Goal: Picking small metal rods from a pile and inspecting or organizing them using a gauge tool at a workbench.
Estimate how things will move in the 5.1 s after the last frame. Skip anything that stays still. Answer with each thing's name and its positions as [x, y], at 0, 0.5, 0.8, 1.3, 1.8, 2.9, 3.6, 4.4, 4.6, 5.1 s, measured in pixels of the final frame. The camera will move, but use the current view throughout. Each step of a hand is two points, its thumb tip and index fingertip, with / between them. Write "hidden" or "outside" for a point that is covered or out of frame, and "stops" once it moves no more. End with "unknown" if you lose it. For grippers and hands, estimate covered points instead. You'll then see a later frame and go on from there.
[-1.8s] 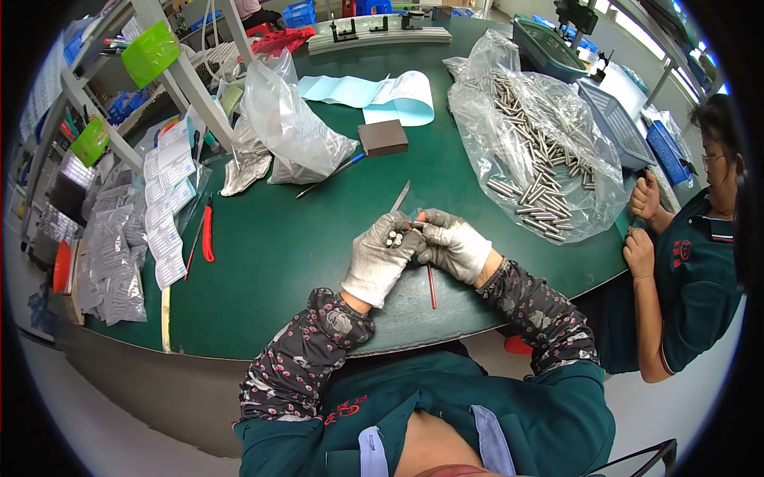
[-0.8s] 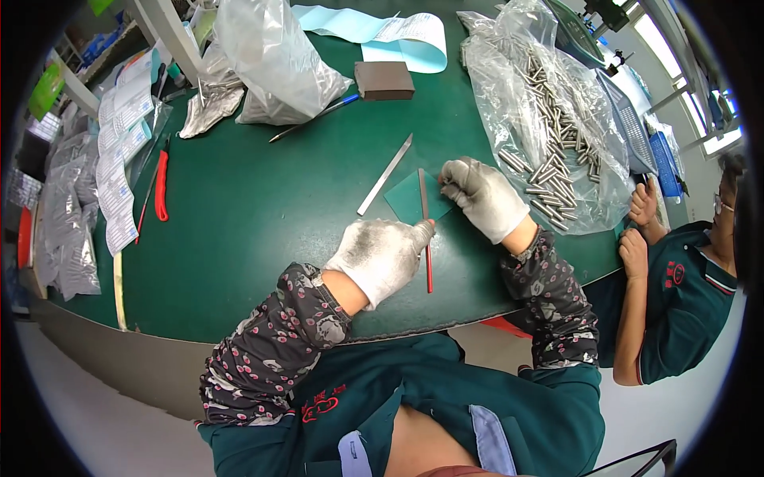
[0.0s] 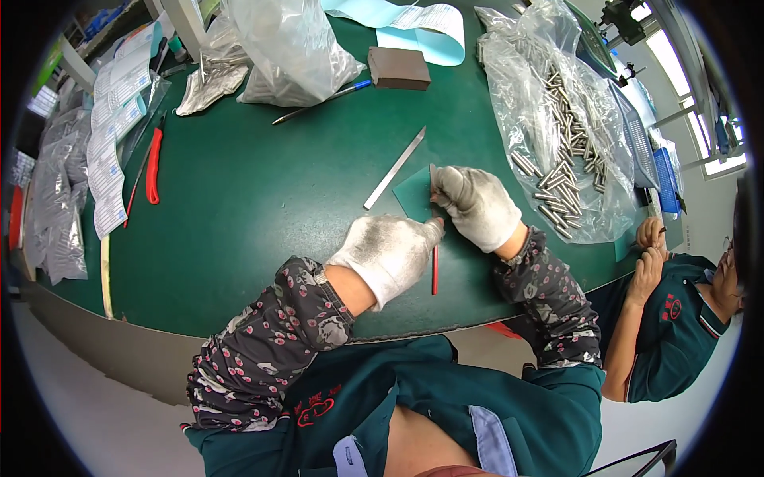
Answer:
bunch of small metal rods: hidden hidden hidden hidden hidden hidden [386, 189] [364, 176] [371, 198] [407, 233]
small metal rod: [434, 193] hidden hidden hidden [429, 188] hidden [410, 182] [395, 191] hidden hidden
small metal rod: hidden hidden hidden hidden hidden hidden [439, 231] [449, 198] [459, 172] [465, 173]
left hand: [414, 246]/[433, 225] [424, 242]/[424, 245] [422, 240]/[426, 232] [425, 244]/[431, 236] [411, 244]/[430, 226] [409, 244]/[429, 224] [417, 195]/[410, 172] [390, 164]/[391, 163] [372, 152]/[379, 156] [421, 236]/[429, 219]
right hand: [438, 200]/[441, 192] [447, 195]/[447, 195] [448, 188]/[457, 190] [450, 191]/[456, 192] [432, 196]/[437, 192] [431, 190]/[437, 184] [424, 184]/[405, 189] [446, 173]/[435, 163] [458, 174]/[458, 156] [472, 163]/[465, 165]

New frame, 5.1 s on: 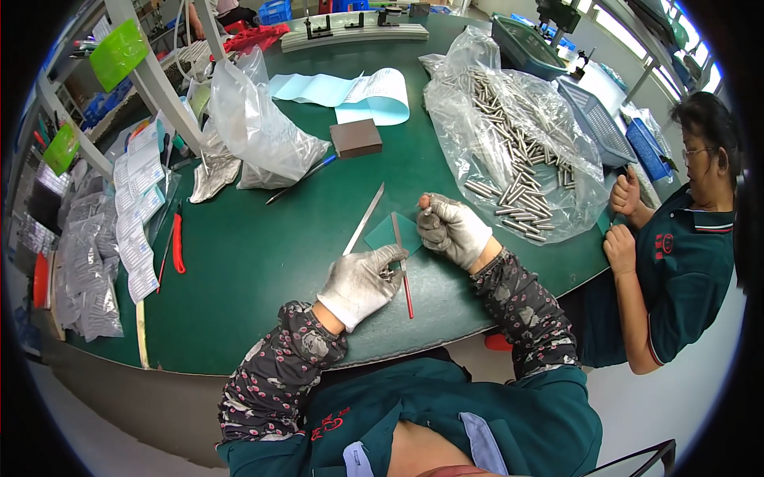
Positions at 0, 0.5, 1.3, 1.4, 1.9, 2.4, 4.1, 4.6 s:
bunch of small metal rods: [388, 272] hidden hidden hidden hidden hidden hidden [357, 237]
small metal rod: [427, 211] [409, 222] hidden hidden hidden hidden [394, 202] [374, 229]
left hand: [400, 272]/[404, 256] [394, 277]/[403, 262] [398, 282]/[410, 263] [397, 281]/[409, 262] [398, 284]/[410, 265] [398, 283]/[410, 264] [393, 255]/[395, 239] [384, 235]/[377, 219]
right hand: [431, 201]/[425, 204] [414, 223]/[416, 219] [416, 241]/[410, 235] [415, 239]/[408, 233] [416, 242]/[408, 235] [412, 235]/[406, 229] [409, 208]/[405, 201] [382, 239]/[377, 226]

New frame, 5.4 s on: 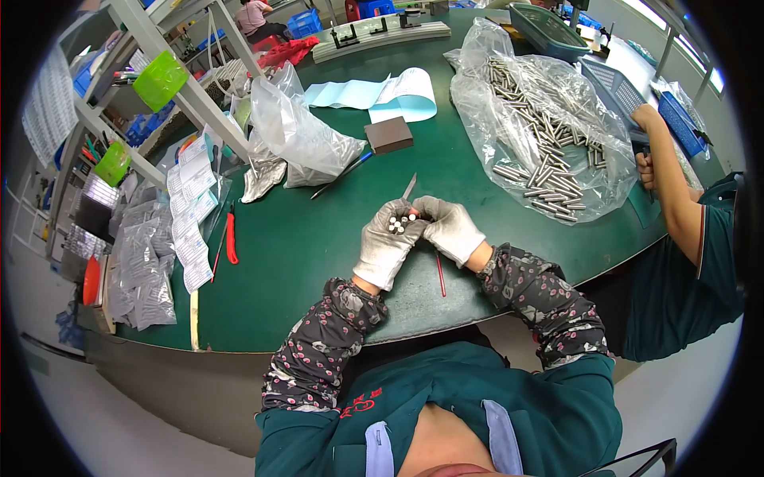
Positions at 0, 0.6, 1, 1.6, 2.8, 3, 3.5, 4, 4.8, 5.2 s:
bunch of small metal rods: [396, 224] [387, 239] [398, 236] [404, 229] hidden hidden hidden hidden hidden hidden
small metal rod: hidden hidden hidden [466, 188] [434, 220] [435, 220] [436, 218] hidden hidden hidden
left hand: [423, 225]/[412, 208] [383, 205]/[387, 204] [415, 219]/[414, 225] [426, 223]/[423, 222] [436, 256]/[438, 252] [437, 256]/[440, 252] [436, 259]/[438, 259] [435, 261]/[437, 261] [435, 262]/[437, 260] [435, 260]/[439, 254]
right hand: [413, 225]/[408, 212] [515, 164]/[514, 158] [514, 169]/[513, 167] [460, 198]/[454, 191] [437, 223]/[439, 217] [438, 219]/[443, 214] [440, 227]/[440, 220] [440, 228]/[442, 222] [438, 223]/[440, 217] [441, 231]/[442, 225]

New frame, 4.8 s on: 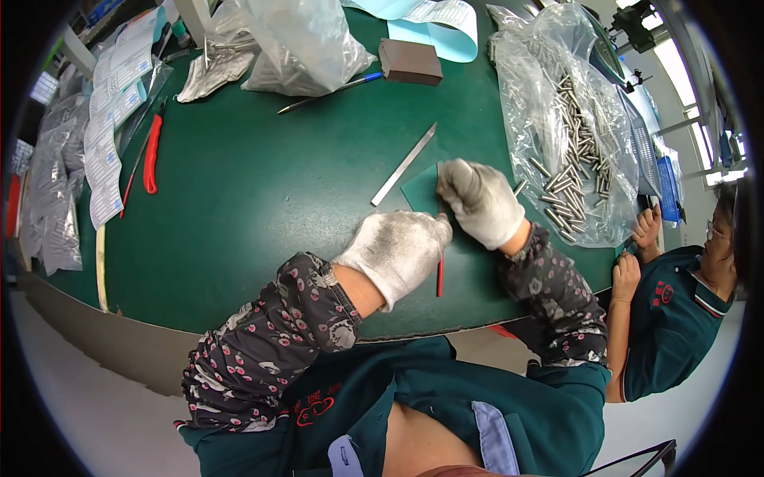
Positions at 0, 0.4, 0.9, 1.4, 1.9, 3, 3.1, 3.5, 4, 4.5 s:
small metal rod: hidden hidden [442, 170] [423, 183] [419, 184] hidden hidden hidden hidden hidden
small metal rod: [519, 188] [519, 188] [519, 188] [519, 188] [519, 188] [480, 177] [461, 183] [440, 189] hidden hidden
left hand: [425, 242]/[426, 239] [425, 239]/[429, 232] [432, 206]/[434, 186] [434, 201]/[430, 176] [427, 198]/[423, 172] [421, 243]/[439, 219] [420, 246]/[440, 221] [423, 248]/[435, 223] stops
right hand: [441, 195]/[447, 189] [442, 205]/[447, 200] [450, 183]/[449, 176] [428, 193]/[431, 186] [425, 196]/[433, 193] [487, 186]/[487, 177] [470, 187]/[470, 178] [441, 195]/[448, 191] [441, 202]/[448, 196] [442, 204]/[446, 196]

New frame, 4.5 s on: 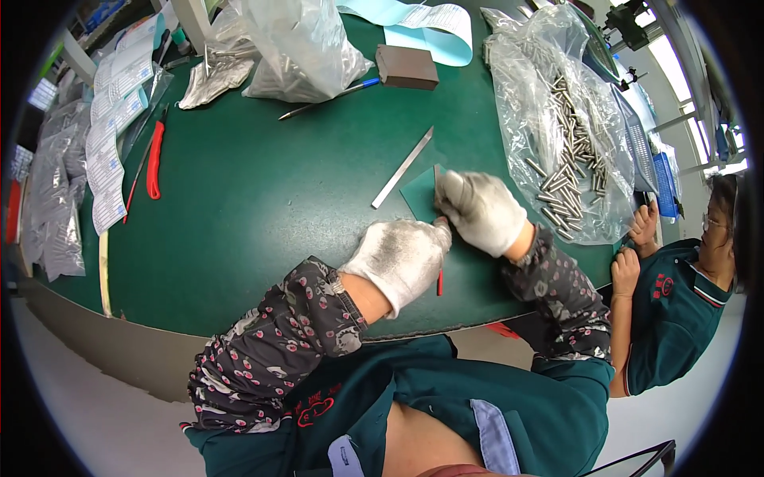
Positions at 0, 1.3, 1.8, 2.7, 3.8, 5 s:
bunch of small metal rods: hidden hidden [398, 183] [389, 201] hidden hidden
small metal rod: hidden [454, 169] [423, 183] hidden hidden hidden
left hand: [427, 249]/[437, 229] [433, 206]/[433, 189] [430, 196]/[425, 173] [392, 161]/[396, 162] [422, 257]/[437, 233] [413, 262]/[431, 237]
right hand: [444, 204]/[449, 196] [456, 182]/[455, 171] [423, 194]/[426, 184] [534, 165]/[533, 159] [444, 203]/[451, 197] [433, 206]/[443, 199]

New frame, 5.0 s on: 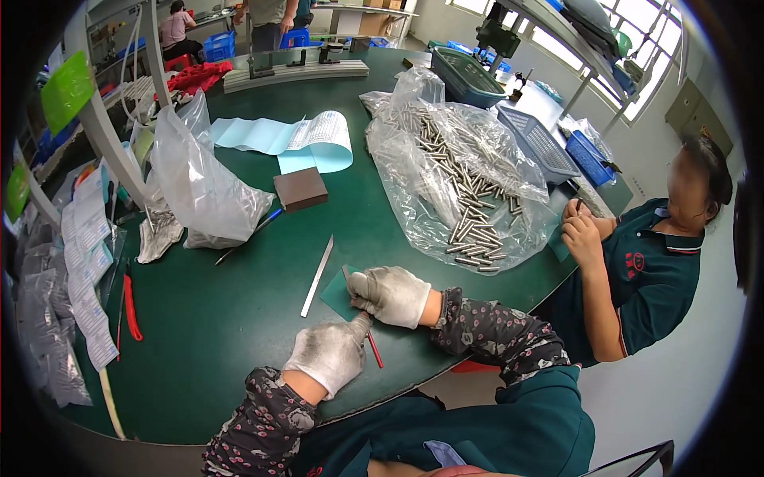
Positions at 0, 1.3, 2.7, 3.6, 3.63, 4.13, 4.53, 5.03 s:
small metal rod: hidden hidden [334, 269] [329, 278] [329, 278] [343, 273] [351, 279] [352, 278]
left hand: [354, 345]/[364, 320] [357, 342]/[363, 317] [337, 285]/[330, 278] [333, 283]/[322, 271] [333, 283]/[322, 272] [329, 280]/[320, 272] [352, 331]/[362, 310] [354, 335]/[363, 314]
right hand: [353, 295]/[360, 286] [355, 293]/[360, 284] [347, 279]/[346, 266] [327, 288]/[333, 281] [327, 288]/[333, 281] [344, 282]/[338, 268] [354, 282]/[358, 276] [355, 281]/[358, 276]

